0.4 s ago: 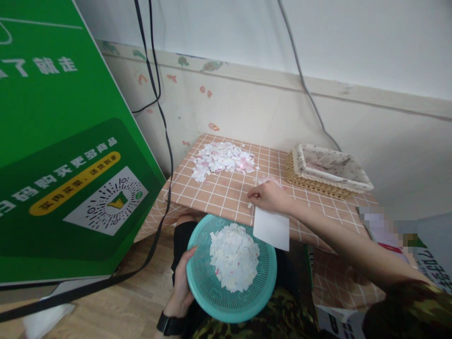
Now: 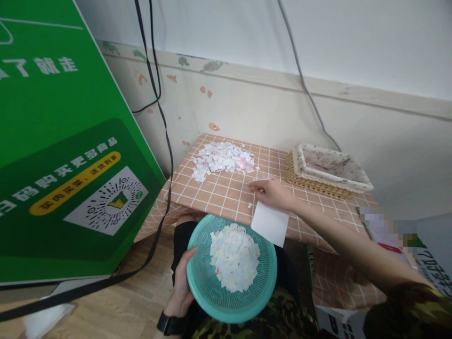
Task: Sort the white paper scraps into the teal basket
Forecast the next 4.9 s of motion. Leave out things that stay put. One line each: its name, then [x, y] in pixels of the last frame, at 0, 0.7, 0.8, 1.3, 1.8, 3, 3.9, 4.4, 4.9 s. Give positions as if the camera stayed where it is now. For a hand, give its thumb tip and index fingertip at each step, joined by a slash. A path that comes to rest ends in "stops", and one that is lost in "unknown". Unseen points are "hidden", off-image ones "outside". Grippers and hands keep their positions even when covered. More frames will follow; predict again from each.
teal plastic basket: [232, 268] [232, 269] [232, 269] [232, 270] [231, 271] [229, 269] [232, 266] [230, 266] [222, 261]
white scraper card: [270, 223] [273, 218] [273, 217] [275, 209] [288, 233] [308, 225] [257, 223] [211, 207] [221, 187]
left hand: [199, 250]/[205, 249] [198, 250]/[204, 249] [199, 250]/[204, 249] [199, 251]/[203, 249] [199, 252]/[203, 251] [195, 252]/[200, 250] [198, 251]/[204, 248] [196, 253]/[201, 252] [190, 256]/[195, 255]
right hand: [257, 191]/[250, 191] [263, 185]/[255, 183] [263, 185]/[258, 184] [269, 178]/[268, 176] [269, 196]/[266, 200] [306, 190]/[312, 203] [272, 230]/[264, 221] [229, 224]/[216, 215] [230, 204]/[223, 191]

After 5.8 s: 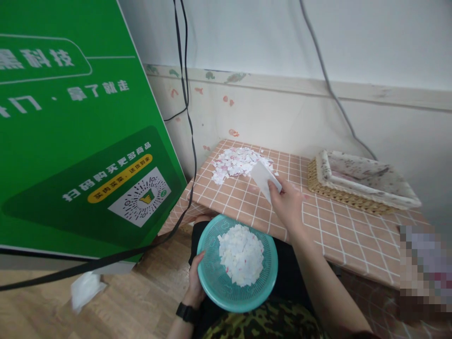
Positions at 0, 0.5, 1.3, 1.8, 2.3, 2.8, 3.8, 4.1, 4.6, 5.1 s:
white scraper card: [265, 180] [267, 182] [259, 176] [251, 177] [240, 181] [230, 181] [229, 187] [221, 194] [287, 196] [311, 183]
right hand: [273, 184]/[271, 179] [274, 183]/[272, 178] [268, 178]/[266, 174] [261, 178]/[258, 177] [249, 182]/[246, 181] [239, 181]/[235, 180] [235, 186]/[231, 184] [227, 194]/[223, 191] [296, 195]/[296, 193] [322, 191]/[320, 185]

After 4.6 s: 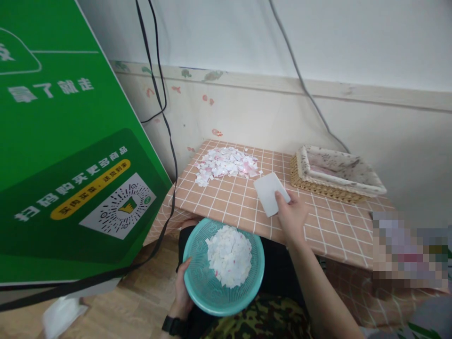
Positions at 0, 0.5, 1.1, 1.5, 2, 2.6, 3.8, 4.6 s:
white scraper card: [270, 193] [292, 179] [277, 178] [229, 189] [204, 175] [228, 175] [238, 181] [243, 181]
right hand: [278, 192]/[278, 190] [301, 186]/[301, 180] [288, 185]/[286, 181] [237, 192]/[232, 187] [214, 174]/[209, 174] [235, 170]/[232, 171] [247, 176]/[245, 176] [252, 176]/[249, 176]

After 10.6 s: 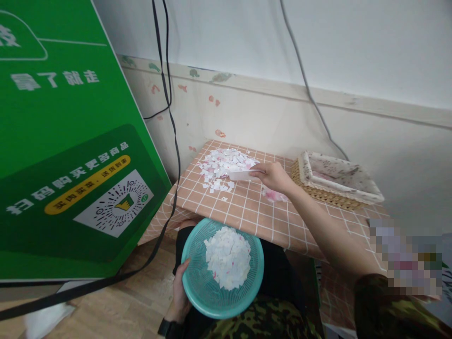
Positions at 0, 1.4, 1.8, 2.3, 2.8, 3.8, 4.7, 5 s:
white scraper card: [243, 175] [245, 176] [242, 176] [259, 177] [263, 197] [239, 189] [249, 192] [236, 197]
right hand: [253, 173]/[248, 172] [256, 176]/[250, 175] [252, 175]/[246, 175] [269, 176]/[266, 176] [272, 197]/[270, 196] [251, 189]/[247, 189] [259, 191]/[256, 191] [249, 194]/[245, 195]

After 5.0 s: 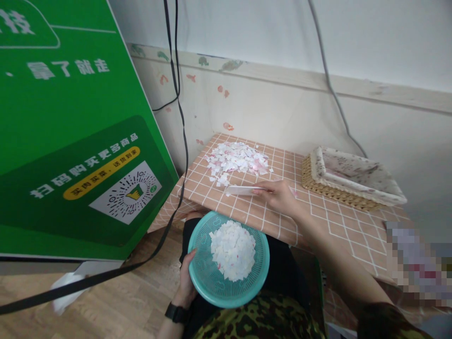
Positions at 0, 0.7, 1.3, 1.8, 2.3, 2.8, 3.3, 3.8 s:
teal plastic basket: [229, 259] [230, 259] [229, 259] [229, 259] [229, 259] [229, 259] [229, 260] [224, 267]
white scraper card: [244, 191] [246, 175] [238, 173] [241, 172] [238, 173] [245, 178] [264, 189] [271, 189]
right hand: [258, 190]/[253, 190] [255, 171]/[253, 173] [248, 169]/[245, 171] [249, 167]/[246, 168] [248, 170]/[245, 172] [257, 177]/[255, 177] [274, 187]/[270, 186] [280, 190]/[276, 188]

